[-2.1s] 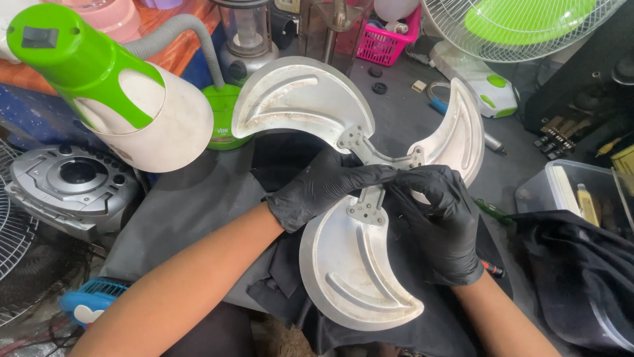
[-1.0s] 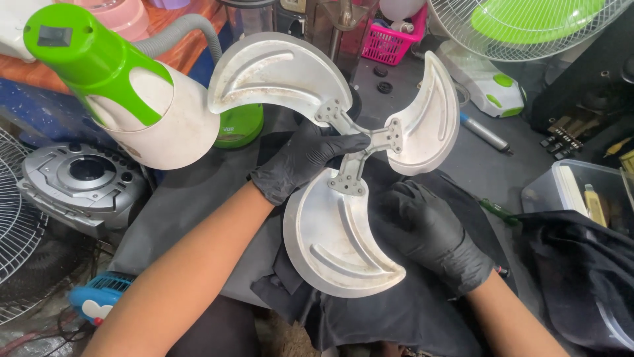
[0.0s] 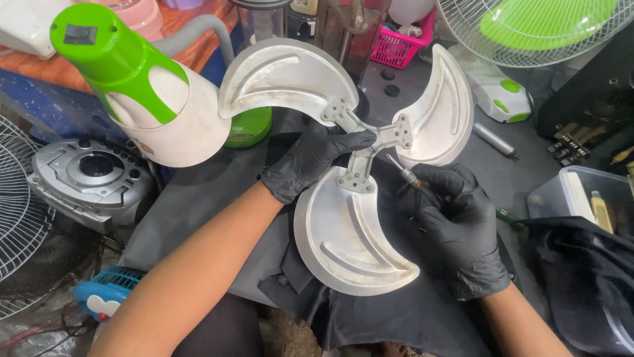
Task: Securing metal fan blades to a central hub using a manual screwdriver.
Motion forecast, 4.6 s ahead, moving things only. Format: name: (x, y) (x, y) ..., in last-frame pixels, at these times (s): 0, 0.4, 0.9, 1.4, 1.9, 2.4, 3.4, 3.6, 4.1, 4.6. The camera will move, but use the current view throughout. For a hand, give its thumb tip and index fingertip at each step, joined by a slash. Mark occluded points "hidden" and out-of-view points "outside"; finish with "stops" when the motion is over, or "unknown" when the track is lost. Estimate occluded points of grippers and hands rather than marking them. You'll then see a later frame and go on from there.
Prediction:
left hand: (369, 132)/(365, 105) (374, 143)/(370, 113) (374, 143)/(371, 114) (374, 142)/(371, 110) (372, 141)/(367, 112) (376, 142)/(373, 114) (375, 144)/(372, 117) (375, 146)/(373, 119) (376, 146)/(375, 124) (377, 138)/(376, 125)
right hand: (409, 189)/(420, 172) (399, 188)/(401, 169) (393, 185)/(398, 167) (399, 184)/(405, 168) (396, 184)/(401, 175) (399, 182)/(410, 176) (406, 188)/(416, 176) (404, 193)/(424, 176) (410, 182)/(418, 176) (401, 192)/(408, 186)

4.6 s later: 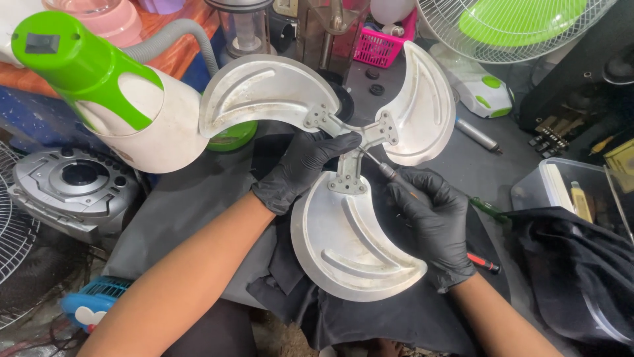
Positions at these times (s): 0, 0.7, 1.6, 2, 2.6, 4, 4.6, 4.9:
three-blade metal fan assembly: (357, 139) (358, 143) (362, 151) stops
black and orange screwdriver: (399, 181) (402, 179) (406, 187) (406, 191) (402, 192) (399, 191) (398, 193) (398, 197)
left hand: (359, 136)/(359, 123) (365, 139)/(365, 132) (366, 150)/(363, 150) (367, 144)/(366, 144) (365, 141)/(366, 141) (365, 144)/(365, 146) stops
right hand: (385, 188)/(392, 182) (386, 187)/(395, 177) (394, 190)/(405, 183) (400, 188)/(405, 178) (376, 194)/(384, 185) (382, 193)/(388, 178) (390, 192)/(390, 177) (380, 206)/(379, 199)

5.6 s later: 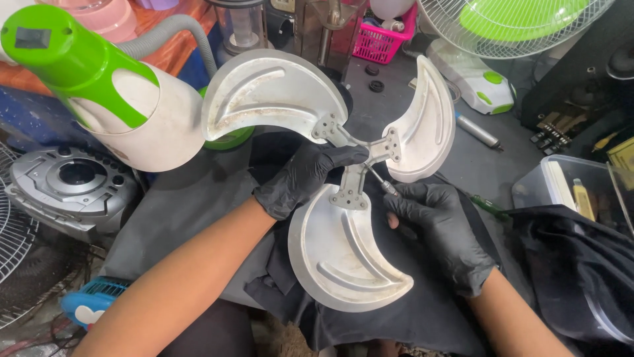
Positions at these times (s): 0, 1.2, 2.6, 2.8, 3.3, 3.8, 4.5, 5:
left hand: (347, 167)/(359, 156) (359, 154)/(360, 150) (365, 156)/(369, 143) (363, 148)/(364, 141) (366, 144)/(362, 148) (364, 148)/(361, 141) (367, 147)/(362, 149) (363, 149)/(361, 142)
right hand: (388, 198)/(385, 197) (382, 198)/(381, 195) (378, 196)/(380, 181) (383, 195)/(384, 192) (383, 200)/(386, 182) (382, 194)/(384, 176) (387, 200)/(390, 185) (379, 202)/(379, 183)

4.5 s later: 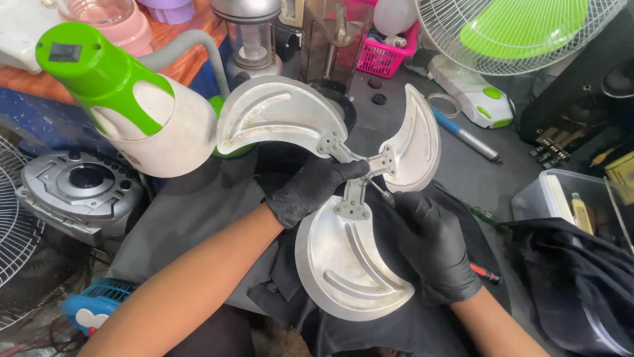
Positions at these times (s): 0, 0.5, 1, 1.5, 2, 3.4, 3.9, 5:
right hand: (391, 210)/(394, 195) (383, 211)/(384, 193) (385, 211)/(380, 207) (383, 207)/(384, 203) (382, 207)/(380, 204) (382, 214)/(380, 191) (380, 211)/(382, 194) (391, 219)/(389, 192)

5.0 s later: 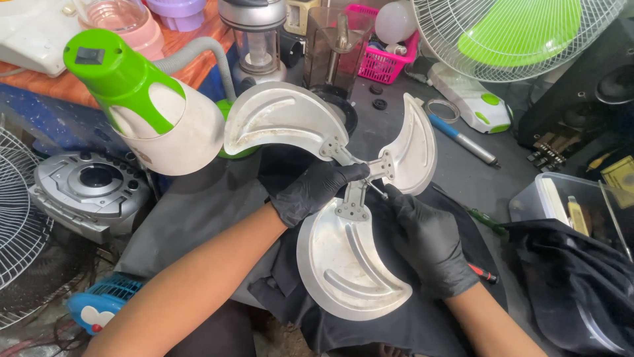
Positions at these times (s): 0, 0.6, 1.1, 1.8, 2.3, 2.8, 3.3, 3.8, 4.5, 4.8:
left hand: (367, 168)/(365, 159) (370, 171)/(369, 167) (370, 175)/(371, 166) (366, 161)/(365, 159) (369, 170)/(368, 165) (367, 156)/(364, 154) (375, 169)/(371, 170) (374, 166)/(369, 169) (374, 169)/(373, 170) (368, 162)/(368, 162)
right hand: (390, 218)/(388, 191) (387, 208)/(380, 208) (385, 207)/(384, 204) (390, 204)/(390, 181) (376, 205)/(375, 195) (376, 212)/(373, 194) (395, 212)/(395, 187) (384, 205)/(389, 200) (388, 212)/(387, 209) (380, 199)/(385, 182)

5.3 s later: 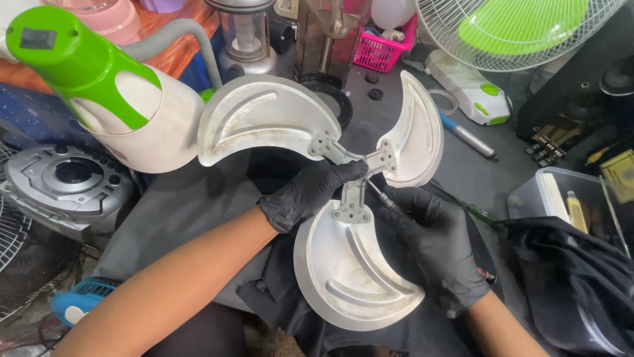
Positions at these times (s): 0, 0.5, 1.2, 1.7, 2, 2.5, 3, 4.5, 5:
left hand: (372, 164)/(373, 165) (370, 159)/(365, 166) (370, 156)/(370, 158) (359, 160)/(359, 154) (362, 161)/(360, 163) (359, 158)/(355, 153) (371, 164)/(367, 167) (368, 161)/(367, 162) (370, 166)/(368, 167)
right hand: (378, 206)/(379, 194) (379, 207)/(380, 197) (380, 205)/(378, 205) (387, 207)/(386, 186) (382, 207)/(382, 196) (386, 199)/(391, 184) (391, 206)/(392, 190) (393, 212)/(390, 186) (381, 208)/(387, 203)

